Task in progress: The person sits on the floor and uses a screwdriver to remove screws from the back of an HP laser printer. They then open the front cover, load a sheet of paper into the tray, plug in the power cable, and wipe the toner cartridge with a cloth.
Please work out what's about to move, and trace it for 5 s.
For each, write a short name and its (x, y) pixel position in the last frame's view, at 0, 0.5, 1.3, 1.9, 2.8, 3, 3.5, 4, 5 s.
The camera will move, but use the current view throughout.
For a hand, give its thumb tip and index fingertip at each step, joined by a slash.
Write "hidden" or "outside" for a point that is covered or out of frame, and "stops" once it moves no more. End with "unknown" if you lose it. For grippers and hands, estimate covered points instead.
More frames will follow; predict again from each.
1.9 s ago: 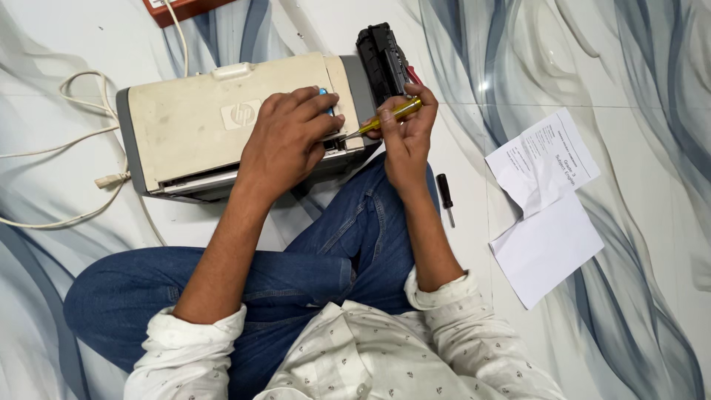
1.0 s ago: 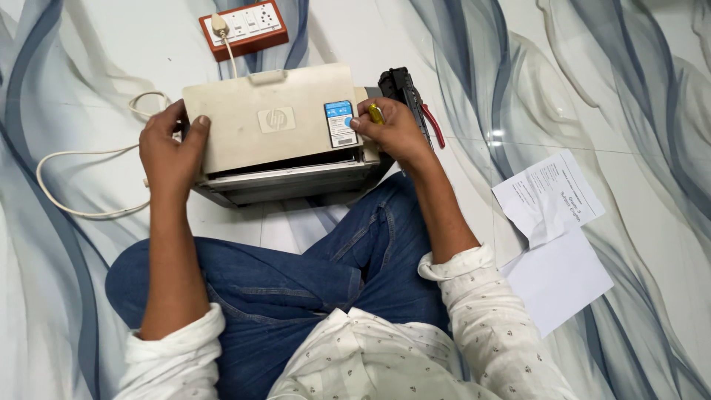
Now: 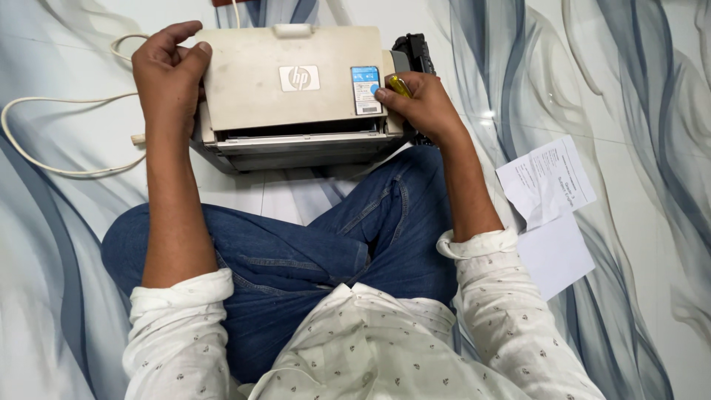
yellow screwdriver: (398, 86) (401, 85) (403, 89) (396, 91) (394, 82) (396, 81) (393, 82) (453, 119) (437, 140)
left hand: (205, 45)/(200, 24) (209, 48)/(202, 32) (209, 52)/(204, 35) (218, 66)/(202, 38) (226, 62)/(217, 48) (227, 58)/(217, 46) (354, 154)/(353, 116) (372, 149)/(381, 128) (369, 139)/(372, 129)
right hand: (377, 94)/(381, 88) (376, 98)/(380, 82) (376, 110)/(386, 95) (372, 116)/(386, 97) (374, 89)/(386, 53) (376, 89)/(386, 55) (374, 90)/(387, 54) (467, 95)/(446, 83) (452, 148)/(467, 134)

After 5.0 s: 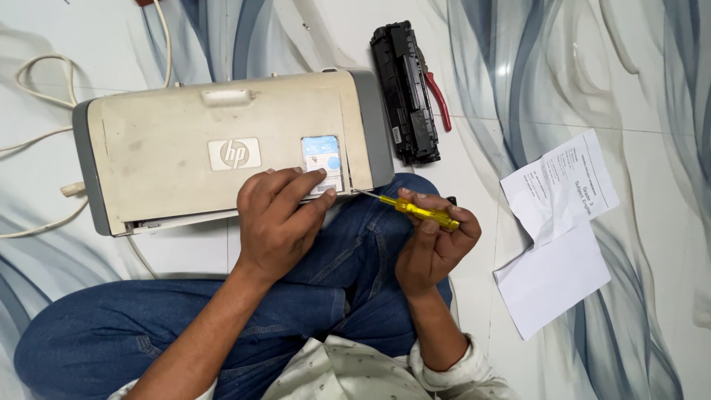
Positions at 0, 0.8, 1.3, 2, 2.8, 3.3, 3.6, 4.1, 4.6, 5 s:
beige HP laser printer: (233, 150) (232, 149) (229, 152) (225, 162) (225, 173) (240, 172) (229, 173) (233, 161) (234, 147) (230, 149)
yellow screwdriver: (413, 209) (410, 199) (389, 185) (368, 183) (434, 218) (452, 224) (465, 210) (417, 203) (412, 192) (373, 192)
left hand: (327, 203)/(330, 194) (328, 202)/(331, 193) (324, 205)/(328, 194) (319, 213)/(327, 201) (318, 214)/(324, 207) (315, 210)/(308, 202) (322, 218)/(321, 198) (330, 200)/(333, 190) (331, 192)/(337, 184) (331, 195)/(338, 184)
right hand: (431, 222)/(451, 207) (422, 204)/(446, 190) (391, 187)/(409, 164) (373, 179)/(388, 146) (453, 199)/(435, 165) (462, 223)/(471, 193) (485, 211)/(487, 188) (416, 206)/(459, 186) (408, 193)/(443, 177) (366, 192)/(377, 179)

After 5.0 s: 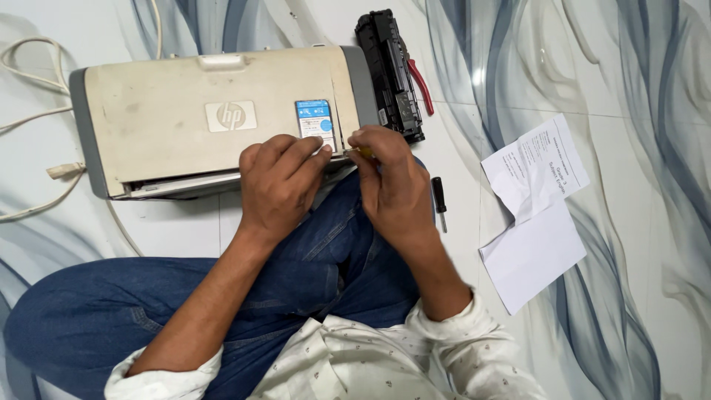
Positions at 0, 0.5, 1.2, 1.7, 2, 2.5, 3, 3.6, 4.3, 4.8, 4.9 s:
beige HP laser printer: (222, 122) (221, 129) (227, 134) (238, 134) (241, 131) (251, 134) (246, 133) (254, 132) (258, 129) (264, 132) (264, 130)
yellow screwdriver: (362, 149) (364, 138) (402, 158) (415, 161) (429, 202) (393, 180) (377, 183) (381, 182) (393, 173) (403, 167) (426, 162)
left hand: (323, 164)/(328, 150) (320, 169)/(326, 154) (325, 172)/(329, 159) (328, 176)/(330, 156) (217, 124)/(169, 79) (25, 59)/(90, 44) (22, 60)/(103, 45) (115, 82)/(115, 46) (124, 86)/(122, 47) (129, 98)/(140, 61) (124, 107)/(145, 65)
right hand: (356, 152)/(365, 132) (357, 147)/(367, 116) (413, 143)/(414, 118) (437, 144)/(426, 122) (429, 185)/(437, 172) (354, 168)/(398, 135) (360, 163)/(370, 135) (365, 160)/(378, 134) (360, 158)/(381, 129) (375, 155)/(391, 126) (393, 150)/(408, 125)

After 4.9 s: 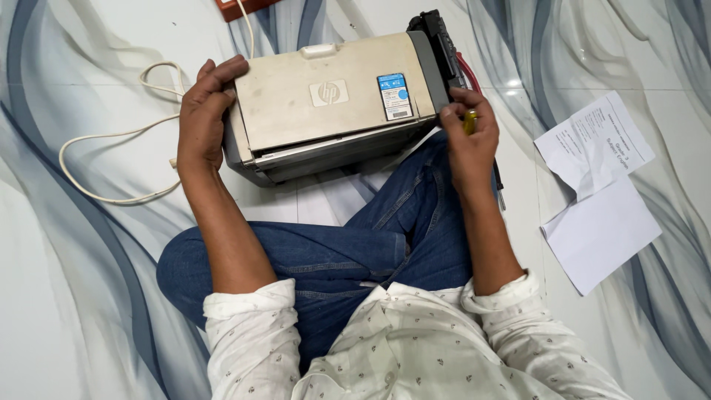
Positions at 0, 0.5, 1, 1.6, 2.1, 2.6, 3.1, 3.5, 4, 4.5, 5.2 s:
beige HP laser printer: (331, 106) (332, 108) (328, 105) (329, 105) (328, 105) (341, 97) (336, 95) (340, 95) (341, 92) (338, 85) (330, 87)
yellow screwdriver: (470, 120) (439, 131) (438, 125) (448, 110) (444, 114) (457, 66) (362, 174) (347, 185) (395, 133) (401, 103) (412, 26)
left hand: (230, 98)/(244, 65) (233, 100)/(237, 57) (231, 98)/(238, 61) (238, 103)/(229, 61) (247, 104)/(237, 63) (276, 127)/(258, 96) (291, 175)/(254, 92) (298, 178)/(260, 99) (304, 173)/(263, 103) (313, 163)/(260, 106) (325, 165)/(267, 118)
right hand: (439, 113)/(450, 90) (407, 125)/(441, 92) (412, 117)/(436, 87) (413, 123)/(432, 82) (410, 123)/(435, 76) (424, 81)/(437, 29) (337, 173)/(338, 162) (319, 188)/(322, 177) (374, 121)/(387, 116) (371, 97)/(402, 66) (389, 39)/outside

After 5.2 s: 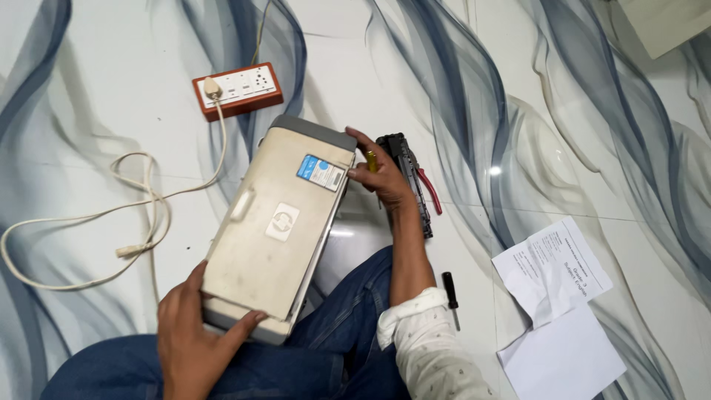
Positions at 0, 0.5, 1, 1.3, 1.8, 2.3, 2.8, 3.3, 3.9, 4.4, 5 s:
beige HP laser printer: (280, 226) (279, 230) (285, 223) (270, 223) (268, 224) (265, 227) (270, 227) (276, 228) (277, 222) (275, 231) (277, 225)
yellow screwdriver: (372, 164) (365, 163) (367, 155) (424, 182) (348, 321) (334, 314) (336, 312) (377, 304) (339, 328) (338, 320) (336, 301)
left hand: (261, 313)/(203, 264) (265, 321)/(209, 272) (277, 312)/(215, 262) (277, 306)/(212, 259) (273, 313)/(204, 267) (274, 312)/(192, 273) (284, 315)/(202, 267) (276, 314)/(204, 273) (275, 318)/(207, 275) (228, 295)/(212, 265) (219, 297)/(210, 269)
right hand: (347, 177)/(349, 132) (342, 174)/(341, 134) (348, 165)/(349, 129) (434, 157)/(421, 141) (361, 323)/(371, 310) (350, 317)/(359, 303) (341, 315)/(351, 302) (387, 304)/(398, 285) (303, 339)/(317, 284) (310, 321)/(306, 300) (313, 312)/(312, 290)

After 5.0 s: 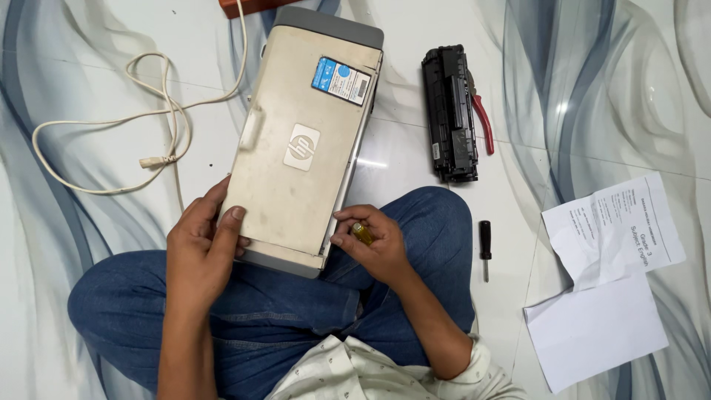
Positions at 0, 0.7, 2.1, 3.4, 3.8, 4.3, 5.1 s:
yellow screwdriver: (361, 231) (370, 216) (373, 201) (359, 231) (358, 233) (365, 242) (356, 244)
left hand: (241, 209)/(234, 179) (283, 208)/(277, 180) (301, 239)/(232, 164) (303, 239)/(235, 179) (309, 239)/(238, 179) (303, 240)/(233, 184) (303, 241)/(234, 179)
right hand: (336, 238)/(337, 216) (350, 221)/(351, 202) (368, 205)/(353, 193) (336, 235)/(333, 213) (339, 237)/(339, 215) (342, 257)/(353, 232) (333, 262)/(340, 248)

